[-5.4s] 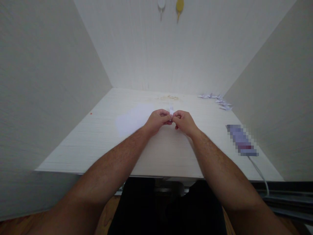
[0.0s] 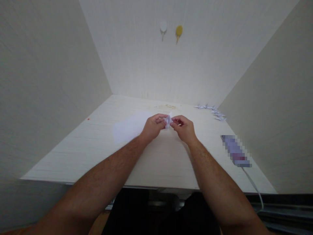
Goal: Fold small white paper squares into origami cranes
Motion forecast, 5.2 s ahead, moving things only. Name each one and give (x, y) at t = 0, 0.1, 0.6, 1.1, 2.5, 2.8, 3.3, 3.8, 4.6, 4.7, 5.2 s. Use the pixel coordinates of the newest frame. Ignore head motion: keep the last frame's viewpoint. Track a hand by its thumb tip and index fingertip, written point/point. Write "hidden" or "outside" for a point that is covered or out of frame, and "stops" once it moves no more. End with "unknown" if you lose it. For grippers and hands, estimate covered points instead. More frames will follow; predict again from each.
right hand: (171, 123)/(171, 120) (171, 123)/(171, 120) (174, 126)/(170, 120) (175, 128)/(170, 122) (169, 125)/(173, 122) (169, 124)/(174, 123) (169, 122)/(174, 121) (172, 122)/(175, 114) (175, 121)/(174, 119) stops

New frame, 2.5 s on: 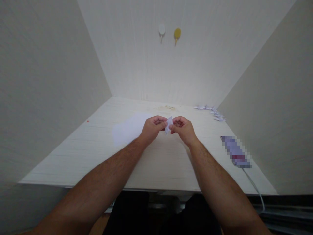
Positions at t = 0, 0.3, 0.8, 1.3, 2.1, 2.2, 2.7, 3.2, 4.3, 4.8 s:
right hand: (169, 126)/(173, 123) (168, 125)/(174, 124) (169, 123)/(174, 122) (171, 123)/(175, 115) (174, 122)/(174, 120) (174, 122)/(174, 121) (173, 123)/(173, 121) (175, 122)/(173, 120) (172, 120)/(172, 122) (178, 118)/(176, 120)

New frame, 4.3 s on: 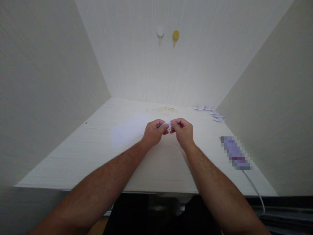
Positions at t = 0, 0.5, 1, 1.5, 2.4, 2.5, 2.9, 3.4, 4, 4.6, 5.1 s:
right hand: (171, 122)/(171, 123) (177, 119)/(175, 121) (167, 124)/(171, 127) (170, 123)/(172, 128) (170, 125)/(167, 124) (170, 126)/(167, 125) (170, 126)/(167, 126) (169, 126)/(166, 125) (169, 126)/(169, 125) (168, 127)/(168, 128) (170, 129)/(167, 131)

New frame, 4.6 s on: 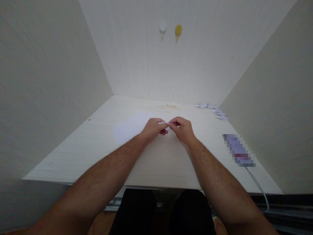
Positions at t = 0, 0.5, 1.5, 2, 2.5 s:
left hand: (169, 125)/(168, 127) (168, 126)/(167, 127) (170, 124)/(167, 126) (170, 125)/(167, 126) (164, 117)/(167, 126)

